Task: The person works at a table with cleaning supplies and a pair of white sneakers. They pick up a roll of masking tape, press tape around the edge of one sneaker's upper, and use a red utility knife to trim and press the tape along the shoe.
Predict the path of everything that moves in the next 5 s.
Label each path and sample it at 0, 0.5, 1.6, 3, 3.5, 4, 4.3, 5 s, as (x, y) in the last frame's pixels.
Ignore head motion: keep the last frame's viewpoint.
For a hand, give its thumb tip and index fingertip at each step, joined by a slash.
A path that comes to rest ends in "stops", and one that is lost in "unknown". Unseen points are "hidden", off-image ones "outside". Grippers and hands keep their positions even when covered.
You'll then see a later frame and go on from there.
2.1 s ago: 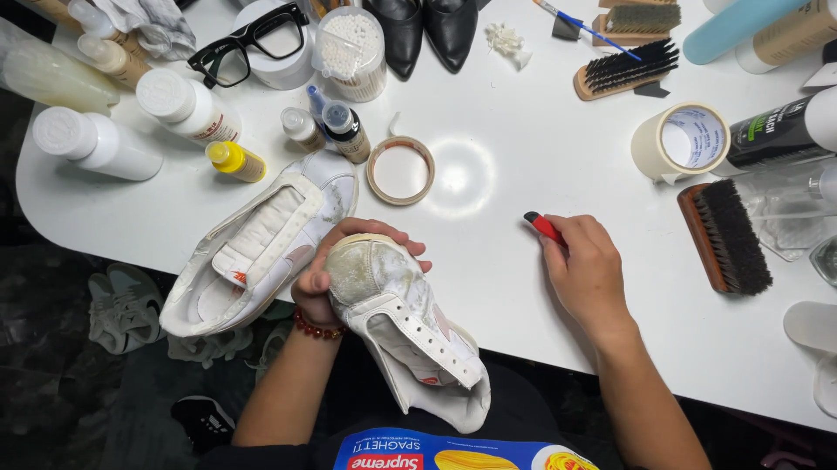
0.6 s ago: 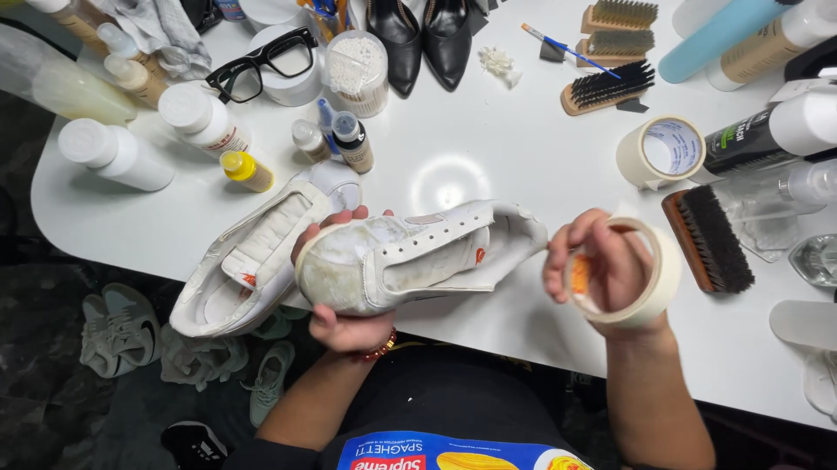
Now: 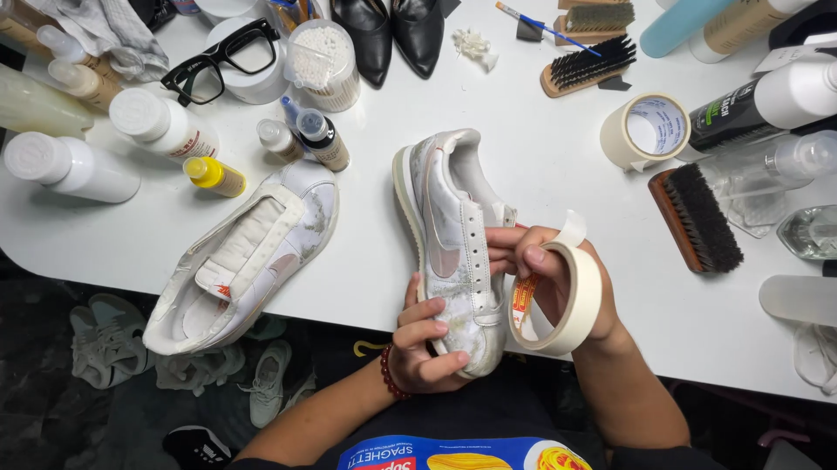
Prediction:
white sneaker with stained toe: (455, 248) (451, 248) (451, 248) (451, 248) (458, 248) (460, 244) (464, 245) (456, 268)
narrow masking tape roll with orange-printed core: (555, 298) (505, 316) (492, 339) (507, 311) (522, 325) (521, 318) (510, 329) (555, 325)
left hand: (487, 359)/(462, 360) (442, 323)/(431, 306) (438, 305)/(437, 304) (431, 281)/(425, 276) (428, 289)/(427, 287) (429, 269)/(429, 265) (429, 267)/(426, 268) (449, 258)/(442, 250)
right hand: (532, 250)/(527, 278) (521, 286)/(511, 277) (488, 356)/(494, 325) (501, 341)/(484, 309) (504, 353)/(503, 309) (519, 347)/(519, 321) (502, 333)/(506, 309) (559, 369)/(566, 295)

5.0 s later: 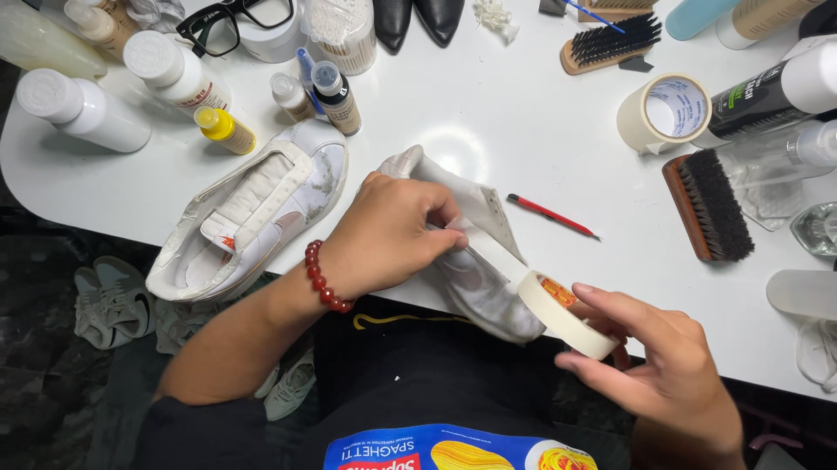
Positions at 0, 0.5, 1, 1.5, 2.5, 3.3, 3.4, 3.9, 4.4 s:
white sneaker with stained toe: (468, 248) (444, 292) (449, 286) (450, 284) (454, 279) (457, 280) (458, 280) (460, 281) (465, 275)
narrow masking tape roll with orange-printed core: (569, 315) (530, 341) (515, 337) (540, 370) (522, 384) (510, 389) stops
left hand: (461, 237)/(454, 228) (463, 269)/(459, 251) (485, 249)/(473, 254) (489, 247)/(475, 253) (491, 249)/(477, 251) (488, 253)/(475, 257) (488, 253)/(477, 255) (486, 256)/(480, 254) (482, 250)/(482, 242)
right hand: (567, 358)/(582, 283) (541, 306)/(495, 279) (507, 321)/(500, 316) (516, 324)/(516, 335) (504, 334)/(505, 344) (496, 337)/(499, 346) stops

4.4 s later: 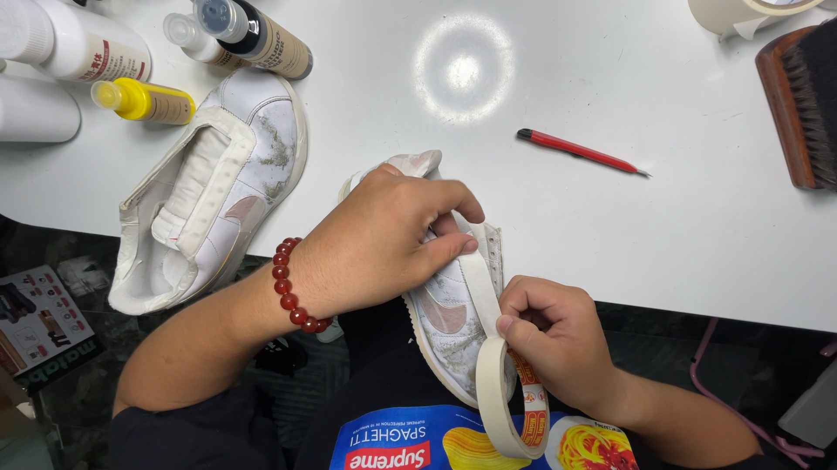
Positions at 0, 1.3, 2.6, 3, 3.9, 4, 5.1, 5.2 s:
white sneaker with stained toe: (442, 287) (435, 294) (438, 306) (442, 303) (436, 300) stops
narrow masking tape roll with orange-printed core: (511, 397) (510, 401) (501, 393) (471, 373) (522, 382) (542, 364) (531, 362) (532, 362)
left hand: (471, 240)/(472, 225) (457, 259)/(459, 251) (471, 273)/(454, 263) (471, 270)/(457, 261) (465, 260)/(462, 253) (464, 256)/(460, 255) (472, 252)/(467, 247) (471, 252)/(466, 247)
right hand: (504, 324)/(508, 335) (506, 327)/(510, 334) (501, 317)/(503, 328) (508, 323)/(512, 308) (551, 443)/(539, 417) (572, 427)/(555, 407) (557, 422)/(546, 405) (558, 421)/(547, 404)

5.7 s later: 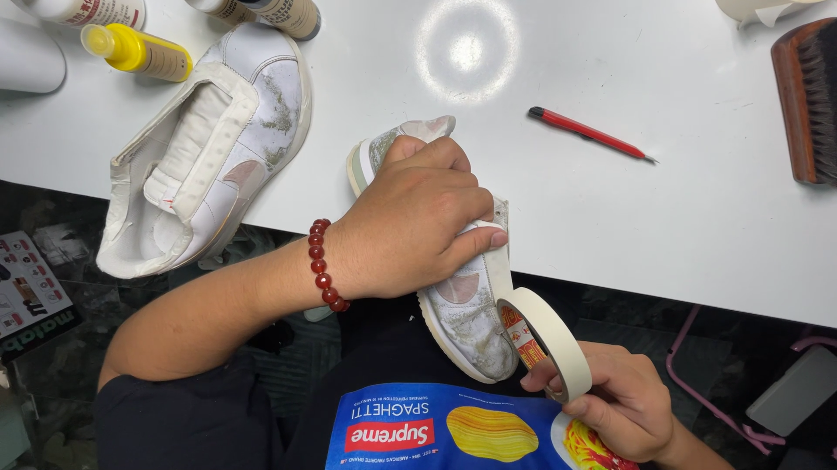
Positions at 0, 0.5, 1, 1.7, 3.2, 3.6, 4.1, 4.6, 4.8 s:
white sneaker with stained toe: (455, 277) (457, 277) (458, 277) (458, 282) (454, 296) (445, 271) stops
left hand: (502, 240)/(480, 226) (491, 226)/(480, 231) (500, 236)/(474, 239) (503, 251)/(488, 228) (480, 257)/(452, 238) (490, 263)/(486, 241) (499, 274)/(488, 243) (496, 289)/(487, 256) (490, 286)/(485, 260)

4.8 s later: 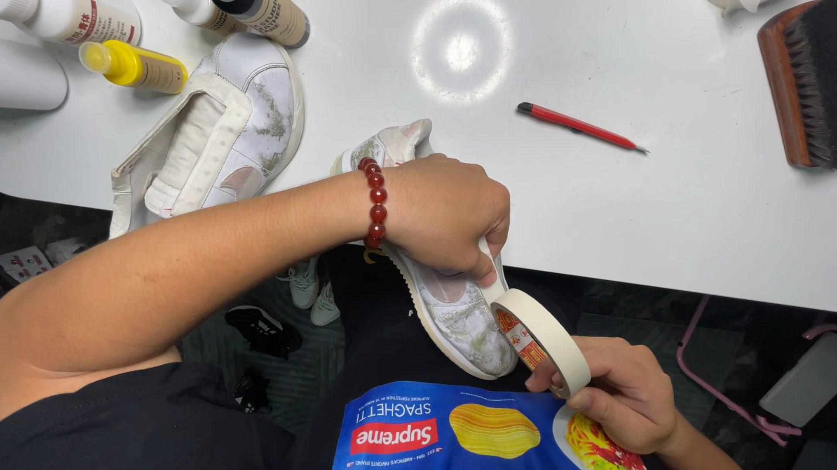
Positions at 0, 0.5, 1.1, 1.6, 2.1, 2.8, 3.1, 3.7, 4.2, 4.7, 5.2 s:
white sneaker with stained toe: (437, 274) (425, 274) (425, 272) (425, 268) (424, 270) (423, 271) (445, 261) (452, 237) (453, 245) (458, 196) (435, 152)
narrow masking tape roll with orange-printed core: (540, 342) (530, 347) (533, 347) (532, 349) (534, 361) (536, 362) (572, 320) (580, 290) (567, 304) (593, 263) (592, 157)
left hand: (484, 287)/(479, 261) (469, 303)/(454, 292) (475, 294)/(460, 290) (464, 290)/(465, 292) (464, 301)/(477, 311) (471, 301)/(474, 297) (485, 281)/(487, 266) (507, 251)/(501, 251) (487, 273)/(488, 262) (492, 230)/(494, 217) (491, 162)/(477, 157)
right hand: (575, 393)/(559, 370) (569, 395)/(549, 373) (572, 395)/(551, 375) (575, 399)/(553, 382) (575, 416)/(558, 400) (581, 410)/(561, 405) (640, 357)/(603, 347) (647, 306)/(614, 304) (628, 319)/(601, 320) (660, 274)/(633, 282) (643, 137)/(627, 153)

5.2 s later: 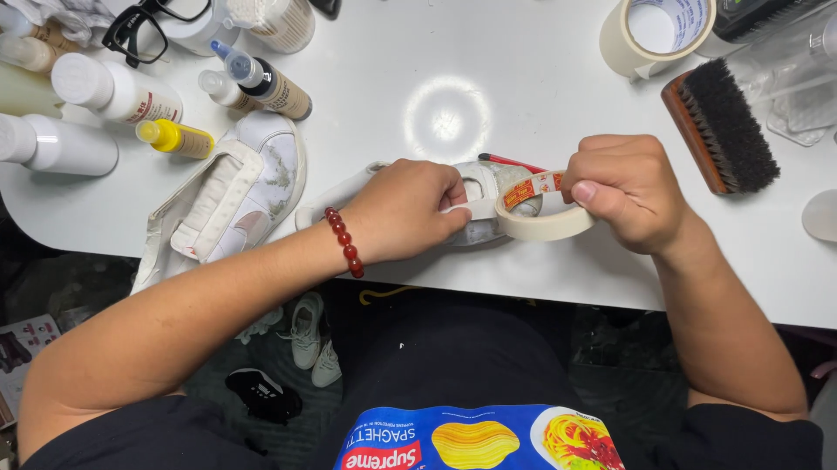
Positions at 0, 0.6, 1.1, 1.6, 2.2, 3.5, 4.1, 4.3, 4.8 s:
white sneaker with stained toe: (418, 209) (435, 208) (450, 224) (455, 233) (449, 233) (455, 233) (456, 233) (458, 235) (464, 221)
narrow masking tape roll with orange-printed core: (545, 206) (559, 204) (560, 183) (565, 172) (561, 169) (571, 168) (567, 160) (567, 158) (562, 106)
red utility knife: (521, 164) (521, 164) (521, 164) (597, 180) (531, 236) (544, 217) (547, 215) (548, 212) (572, 201)
left hand: (465, 214)/(455, 211) (478, 230)/(511, 206) (526, 233)/(529, 209) (537, 216)/(544, 199) (533, 219)/(546, 197) (538, 210)/(547, 195) (538, 203)/(544, 189) (538, 205)/(546, 191) (528, 173)/(539, 155)
right hand: (579, 188)/(575, 202) (596, 186)/(570, 189) (610, 161)/(605, 137) (607, 197)/(615, 192) (532, 242)/(536, 228) (542, 231)/(541, 213) (545, 222)/(544, 217) (541, 220)/(541, 209) (572, 217)/(575, 209)

